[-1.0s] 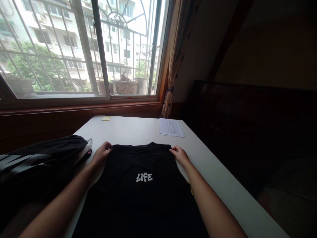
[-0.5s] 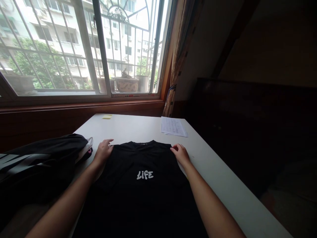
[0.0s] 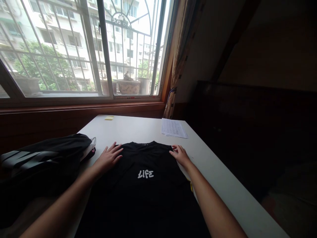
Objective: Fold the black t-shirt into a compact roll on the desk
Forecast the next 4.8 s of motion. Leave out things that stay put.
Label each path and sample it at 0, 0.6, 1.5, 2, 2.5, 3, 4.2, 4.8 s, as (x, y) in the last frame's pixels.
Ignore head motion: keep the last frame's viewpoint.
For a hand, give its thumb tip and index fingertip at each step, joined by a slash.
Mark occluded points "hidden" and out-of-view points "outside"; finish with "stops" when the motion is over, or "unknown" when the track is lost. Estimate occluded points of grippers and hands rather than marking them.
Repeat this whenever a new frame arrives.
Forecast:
black printed t-shirt: (144, 190) (143, 195) (143, 197) (148, 194) (147, 192) (148, 191) (147, 198) (144, 196)
left hand: (121, 156)/(124, 150) (122, 167)/(123, 156) (140, 163)/(144, 159) unknown
right hand: (171, 151)/(172, 147) (176, 175)/(175, 163) (181, 187)/(173, 176) (190, 183)/(187, 182) (194, 185)/(191, 185) (194, 186)/(190, 185) (190, 186)/(184, 184) (181, 177)/(174, 169)

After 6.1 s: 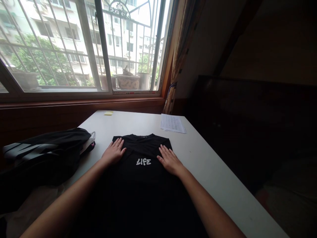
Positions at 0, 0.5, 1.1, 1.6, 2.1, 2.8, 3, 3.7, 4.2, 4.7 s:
black printed t-shirt: (142, 184) (141, 185) (140, 187) (140, 187) (142, 189) (163, 191) (165, 192) (162, 193) (162, 194) (149, 192)
right hand: (158, 157)/(160, 148) (160, 174)/(162, 159) (179, 206)/(177, 187) (197, 223)/(191, 201) (210, 228)/(205, 205) (211, 171)/(208, 164) (202, 161)/(200, 158) (202, 162)/(201, 157) (218, 173)/(217, 170) (197, 160)/(195, 159)

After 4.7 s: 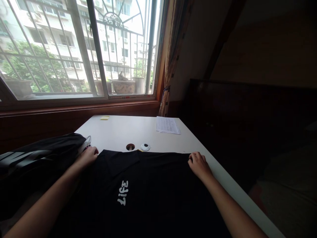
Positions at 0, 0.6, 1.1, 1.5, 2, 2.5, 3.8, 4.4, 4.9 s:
left hand: (100, 154)/(99, 154) (107, 151)/(105, 152) (105, 150)/(105, 151) (103, 152)/(106, 151) (101, 152)/(102, 152) (115, 155)/(118, 148) (113, 154)/(112, 146) stops
right hand: (190, 160)/(189, 159) (184, 155)/(184, 157) (166, 150)/(164, 148) (138, 152)/(135, 151) (139, 152)/(136, 152) (125, 160)/(123, 151) (192, 153)/(193, 153) stops

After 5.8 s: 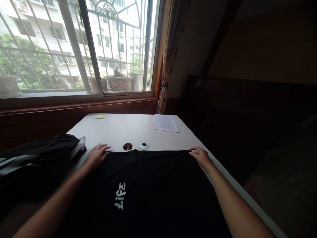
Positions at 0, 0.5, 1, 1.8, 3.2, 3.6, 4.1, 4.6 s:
left hand: (109, 153)/(110, 148) (120, 153)/(119, 154) (117, 152)/(117, 153) (161, 167)/(163, 157) (164, 160)/(164, 149) stops
right hand: (190, 152)/(190, 150) (166, 153)/(165, 155) (169, 152)/(166, 151) (183, 159)/(180, 153) (192, 154)/(188, 149) (182, 173)/(180, 174) (181, 187)/(182, 190) (218, 167)/(217, 168)

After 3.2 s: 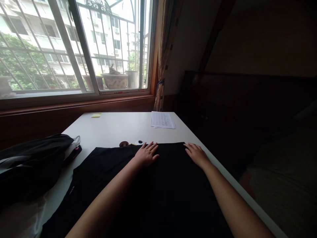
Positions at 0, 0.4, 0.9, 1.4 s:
right hand: (187, 150)/(184, 145) (177, 168)/(175, 170) (176, 181)/(176, 185) (211, 161)/(211, 163)

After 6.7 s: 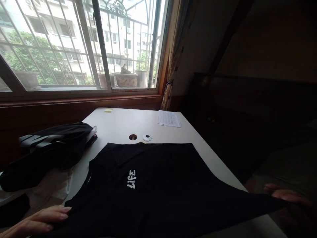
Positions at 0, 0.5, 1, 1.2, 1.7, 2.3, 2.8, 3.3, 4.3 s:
black printed t-shirt: hidden (149, 167) (150, 164) (150, 164) (147, 162) (145, 162) (144, 161) (144, 161) (148, 164)

